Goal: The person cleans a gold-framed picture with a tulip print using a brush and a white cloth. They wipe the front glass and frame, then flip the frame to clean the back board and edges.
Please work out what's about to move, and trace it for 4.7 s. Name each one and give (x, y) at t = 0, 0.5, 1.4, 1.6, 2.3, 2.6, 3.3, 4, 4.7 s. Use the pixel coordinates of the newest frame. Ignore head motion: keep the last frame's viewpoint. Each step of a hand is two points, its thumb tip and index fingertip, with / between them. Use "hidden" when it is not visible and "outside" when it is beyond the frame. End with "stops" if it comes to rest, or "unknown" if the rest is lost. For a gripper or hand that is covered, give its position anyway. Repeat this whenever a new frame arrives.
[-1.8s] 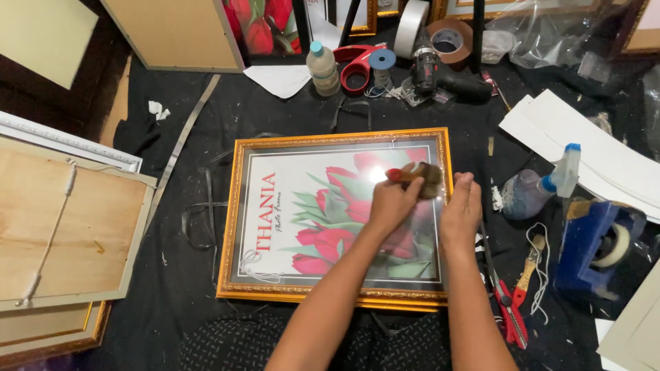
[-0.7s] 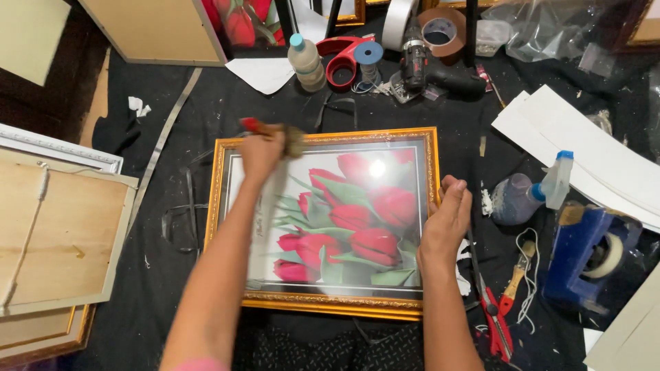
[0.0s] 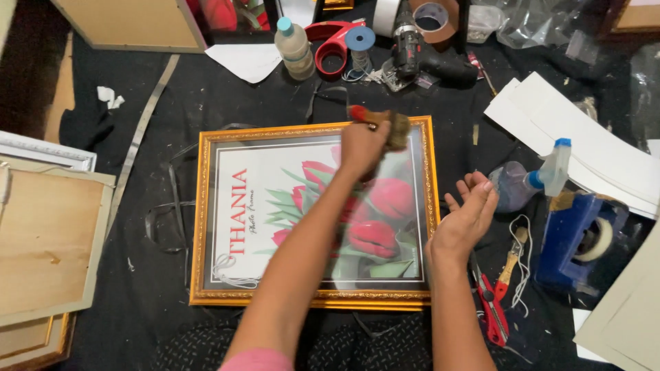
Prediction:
wide paintbrush with red-tipped handle: (379, 124) (226, 220) (239, 292) (374, 314) (372, 286) (323, 260) (406, 237) (409, 278) (422, 265)
left hand: (387, 123)/(376, 135) (247, 219)/(233, 220) (250, 297)/(249, 279) (380, 322)/(382, 301) (390, 290)/(379, 283) (331, 268)/(325, 267) (419, 241)/(413, 248) (414, 293)/(403, 280) (427, 281)/(423, 278)
right hand: (491, 185)/(477, 175) (498, 181)/(484, 171) (502, 218)/(482, 206) (495, 220)/(478, 212) (534, 197)/(505, 190) (534, 197)/(505, 190) (510, 189)/(471, 184) (565, 217)/(526, 194) (575, 211)/(536, 187)

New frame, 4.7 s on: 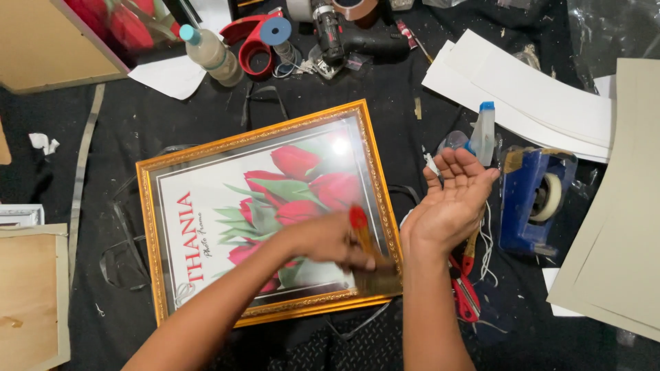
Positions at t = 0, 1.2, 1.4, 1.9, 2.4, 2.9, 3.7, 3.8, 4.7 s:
wide paintbrush with red-tipped handle: (371, 253) (274, 160) (308, 290) (285, 224) (282, 302) (262, 235) (183, 136) (167, 229) (151, 245)
left hand: (376, 269)/(376, 265) (288, 172)/(281, 166) (310, 305)/(306, 297) (293, 234)/(278, 237) (278, 309)/(277, 304) (123, 247)/(92, 252) (64, 273)/(81, 259) (64, 271)/(82, 257) (59, 274)/(78, 262)
right hand: (496, 174)/(460, 153) (475, 164)/(438, 151) (472, 165)/(435, 153) (323, 205)/(322, 174) (272, 310)/(271, 301) (264, 239)/(264, 237) (183, 138)/(183, 137) (168, 232)/(168, 230) (148, 247)/(153, 243)

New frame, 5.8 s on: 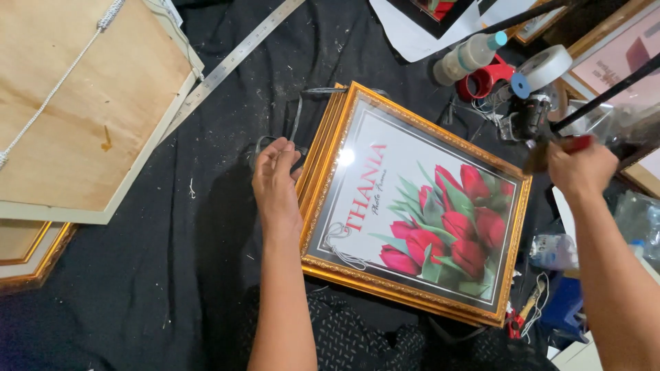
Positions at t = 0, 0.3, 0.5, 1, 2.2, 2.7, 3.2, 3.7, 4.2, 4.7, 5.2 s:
wide paintbrush with red-tipped handle: (555, 151) (499, 133) (381, 70) (488, 132) (377, 316) (485, 345) (395, 307) (536, 306) (580, 184) (543, 252) (419, 112)
left hand: (287, 145)/(289, 141) (289, 146)/(286, 140) (284, 150)/(280, 143) (303, 151)/(300, 144) (241, 181)/(171, 182) (232, 173)/(174, 167) (264, 155)/(243, 145) (333, 166)/(305, 152) (316, 159)/(290, 150) (332, 165)/(304, 154) (320, 162)/(293, 151)
right hand: (559, 145)/(570, 156) (501, 133)/(510, 140) (374, 62)/(381, 70) (485, 130)/(491, 137) (372, 311)/(373, 301) (485, 337)/(487, 336) (391, 299)/(389, 287) (539, 295)/(537, 307) (584, 180)/(586, 186) (534, 247)/(541, 257) (412, 110)/(416, 112)

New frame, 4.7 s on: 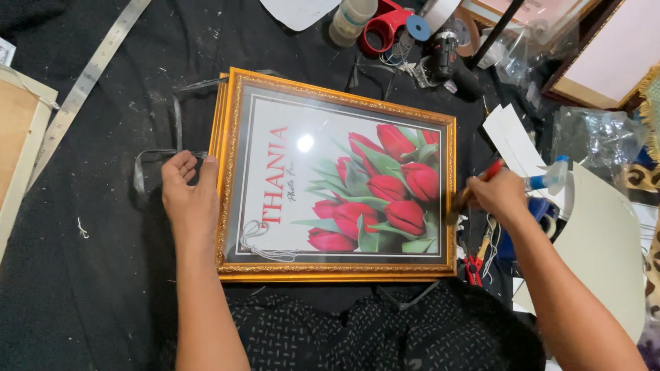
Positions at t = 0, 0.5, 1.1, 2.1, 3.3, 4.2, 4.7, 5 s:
wide paintbrush with red-tipped handle: (476, 188) (308, 79) (235, 243) (485, 250) (485, 261) stops
small white cloth: (462, 233) (462, 233) (462, 233) (462, 233) (440, 261) (409, 256) (294, 250) (344, 247)
left hand: (213, 159)/(187, 155) (208, 158)/(180, 154) (160, 153)/(141, 154) (226, 179)/(200, 171) (233, 171)/(200, 161) (231, 169)/(191, 159) (203, 160)/(176, 155) (167, 161)/(145, 157)
right hand: (467, 185)/(478, 193) (305, 78)/(312, 79) (240, 256)/(227, 250) (487, 221)/(483, 219) (439, 263)/(435, 257) (371, 260)/(403, 253) (278, 285)/(288, 246) (334, 296)/(342, 254)

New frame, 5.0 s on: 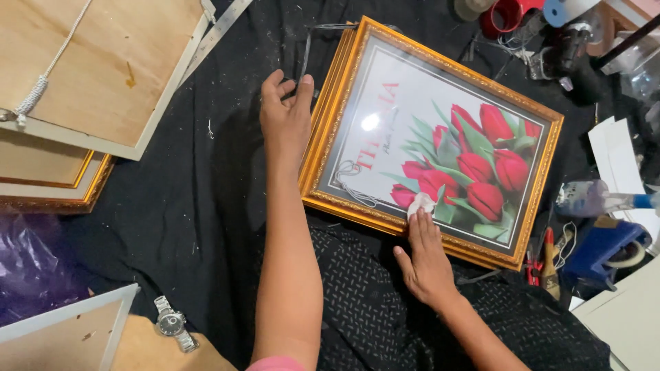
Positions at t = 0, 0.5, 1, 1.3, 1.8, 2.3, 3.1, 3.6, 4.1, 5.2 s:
small white cloth: (421, 206) (370, 183) (439, 167) (364, 149) (419, 121) (529, 133) (549, 103) (405, 36) (336, 95) (409, 221)
left hand: (308, 77)/(281, 75) (319, 76)/(288, 72) (351, 77)/(315, 74) (313, 76)/(291, 80) (324, 70)/(313, 81) (357, 87)/(329, 89) (366, 114)/(333, 95) (349, 90)/(326, 93) (321, 73)/(301, 79) (350, 90)/(317, 88)
right hand: (395, 250)/(412, 216) (351, 222)/(365, 189) (390, 189)/(420, 176) (342, 185)/(353, 158) (376, 150)/(407, 130) (490, 149)/(513, 141) (514, 119)/(532, 111) (368, 61)/(395, 50) (327, 146)/(333, 110) (403, 264)/(400, 228)

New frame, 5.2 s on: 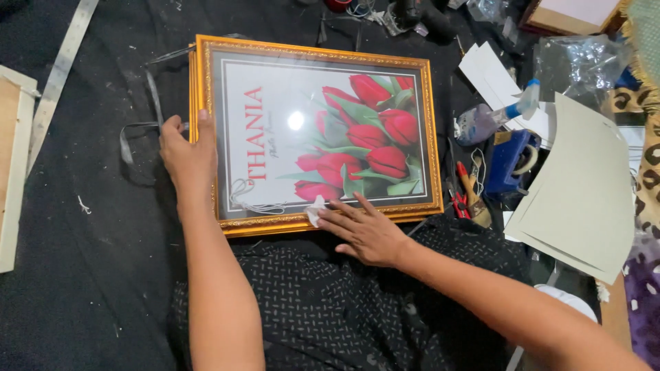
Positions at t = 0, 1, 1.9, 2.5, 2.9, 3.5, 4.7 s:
small white cloth: (317, 211) (434, 94) (442, 185) (425, 53) (415, 202) (378, 58) (318, 206)
left hand: (205, 112)/(178, 121) (208, 116)/(173, 126) (226, 127)/(188, 131) (219, 118)/(186, 124) (221, 129)/(184, 127) (209, 120)/(177, 129) (186, 115)/(163, 123)
right hand: (333, 251)/(317, 220) (416, 118)/(427, 103) (444, 212)/(432, 196) (417, 79)/(419, 65) (432, 223)/(411, 205) (377, 102)/(376, 77) (340, 243)/(316, 216)

